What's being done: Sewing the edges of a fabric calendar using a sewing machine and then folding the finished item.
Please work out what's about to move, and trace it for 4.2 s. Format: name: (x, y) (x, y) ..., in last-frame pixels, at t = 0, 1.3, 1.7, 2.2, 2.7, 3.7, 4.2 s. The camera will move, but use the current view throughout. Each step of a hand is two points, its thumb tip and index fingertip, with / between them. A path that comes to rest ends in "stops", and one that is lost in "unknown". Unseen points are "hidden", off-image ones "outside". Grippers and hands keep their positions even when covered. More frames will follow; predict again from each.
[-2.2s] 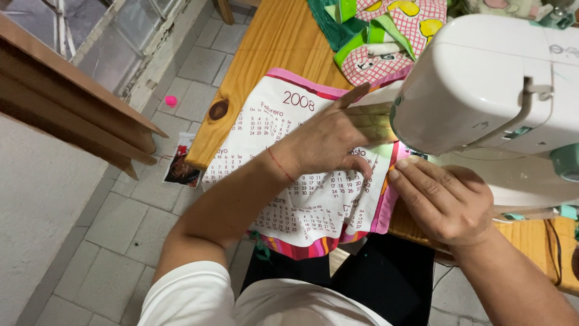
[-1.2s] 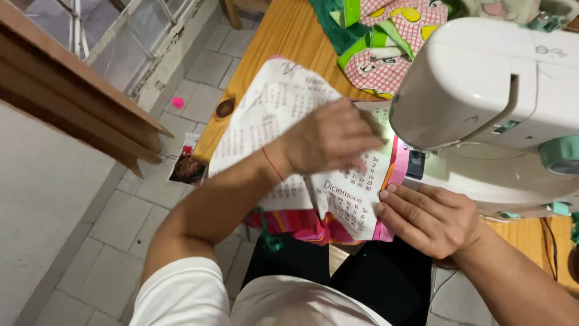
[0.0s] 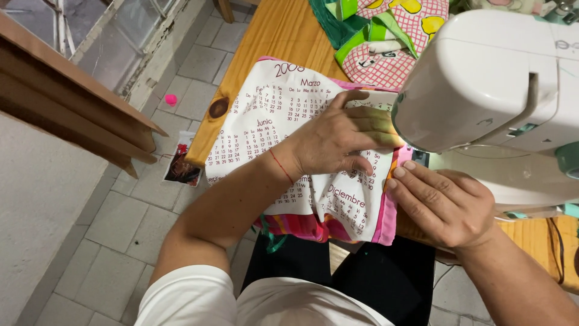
left hand: (366, 174)/(401, 146) (362, 183)/(400, 149) (367, 184)/(399, 146) (367, 186)/(400, 146) (366, 185)/(402, 143) (364, 187)/(399, 144) (372, 192)/(399, 148)

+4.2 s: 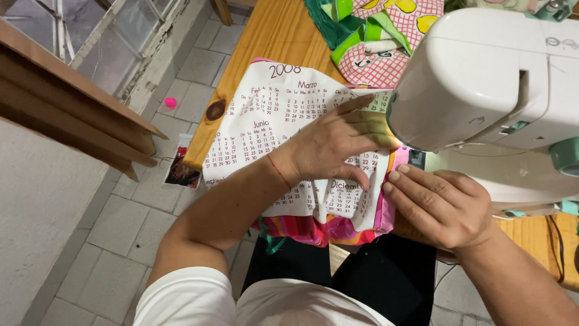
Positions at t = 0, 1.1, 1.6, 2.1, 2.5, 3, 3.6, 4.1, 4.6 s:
left hand: (368, 192)/(395, 148) (370, 184)/(394, 136) (385, 108)/(378, 121) (398, 104)/(376, 108) (394, 106)/(380, 107) (396, 102)/(379, 98) (400, 97)/(392, 108) (387, 103)/(392, 87) (366, 174)/(396, 150)
right hand: (396, 206)/(386, 186) (400, 191)/(387, 177) (392, 197)/(384, 186) (394, 209)/(385, 187) (393, 202)/(385, 182) (402, 190)/(386, 176) (404, 186)/(386, 172) (396, 194)/(387, 182) (393, 209)/(386, 187)

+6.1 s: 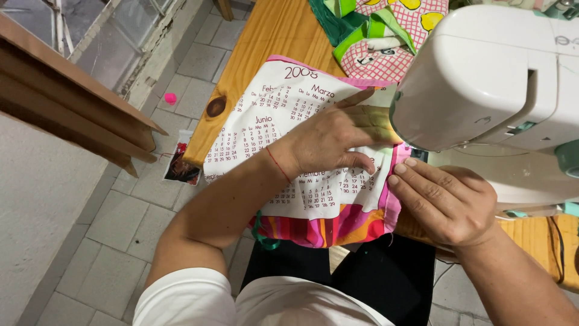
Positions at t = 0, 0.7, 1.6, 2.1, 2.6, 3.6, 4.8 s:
white fabric calendar with pink striped trim: (305, 150) (305, 150) (305, 150) (306, 149) (307, 149) (323, 153) (320, 148)
left hand: (371, 170)/(400, 143) (373, 168)/(397, 137) (374, 163)/(397, 126) (376, 161)/(401, 114) (371, 156)/(402, 99) (356, 114)/(355, 125) (375, 181)/(400, 143)
right hand: (408, 190)/(389, 175) (410, 188)/(391, 170) (399, 183)/(392, 168) (407, 179)/(396, 167) (405, 183)/(397, 169) (391, 200)/(374, 192) (403, 199)/(392, 186)

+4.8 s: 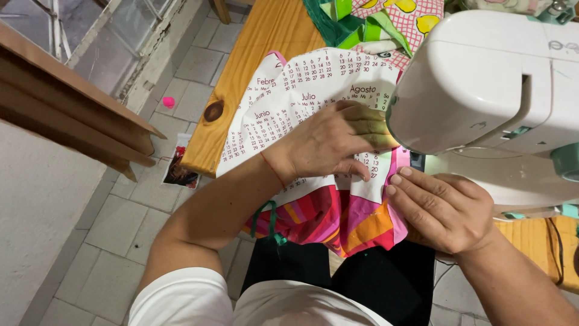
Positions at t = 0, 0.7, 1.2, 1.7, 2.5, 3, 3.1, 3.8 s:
left hand: (372, 184)/(396, 145) (365, 180)/(391, 140) (364, 178)/(390, 137) (356, 189)/(396, 152) (363, 185)/(394, 145) stops
right hand: (400, 203)/(388, 189) (400, 204)/(389, 184) (398, 191)/(388, 181) (397, 201)/(387, 189) (395, 213)/(387, 187) (405, 201)/(386, 184) (406, 202)/(386, 183) (407, 195)/(388, 176)

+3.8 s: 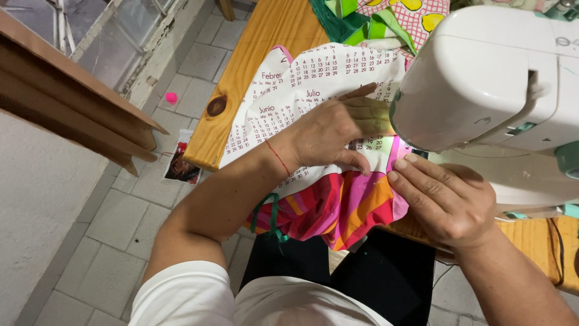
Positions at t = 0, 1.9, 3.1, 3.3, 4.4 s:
white fabric calendar with pink striped trim: (318, 143) (338, 112) (318, 130) (319, 127) (311, 108)
left hand: (366, 177)/(394, 134) (298, 26)/(321, 9) (384, 204)/(401, 175) (371, 183)/(395, 154) (374, 156)/(392, 122)
right hand: (410, 192)/(391, 173) (387, 217)/(389, 209) (385, 216)/(377, 197) (386, 208)/(382, 194) (405, 181)/(387, 169)

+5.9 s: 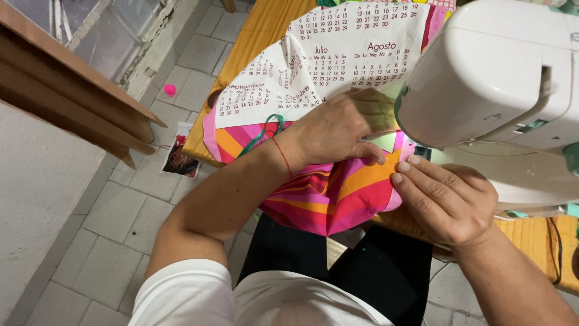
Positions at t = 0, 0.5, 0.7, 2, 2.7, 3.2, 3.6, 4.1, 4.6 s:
left hand: (383, 166)/(397, 129) (386, 170)/(394, 133) (387, 167)/(392, 125) (388, 164)/(402, 149) (391, 166)/(398, 145) (387, 163)/(406, 145) (386, 168)/(400, 141) (387, 164)/(401, 134) (391, 157)/(399, 133)
right hand: (407, 187)/(395, 176) (404, 185)/(396, 176) (403, 185)/(395, 174) (410, 203)/(395, 192) (410, 196)/(398, 187) (410, 191)/(398, 184) (410, 189)/(398, 182) (409, 187)/(398, 178) (411, 183)/(399, 174)

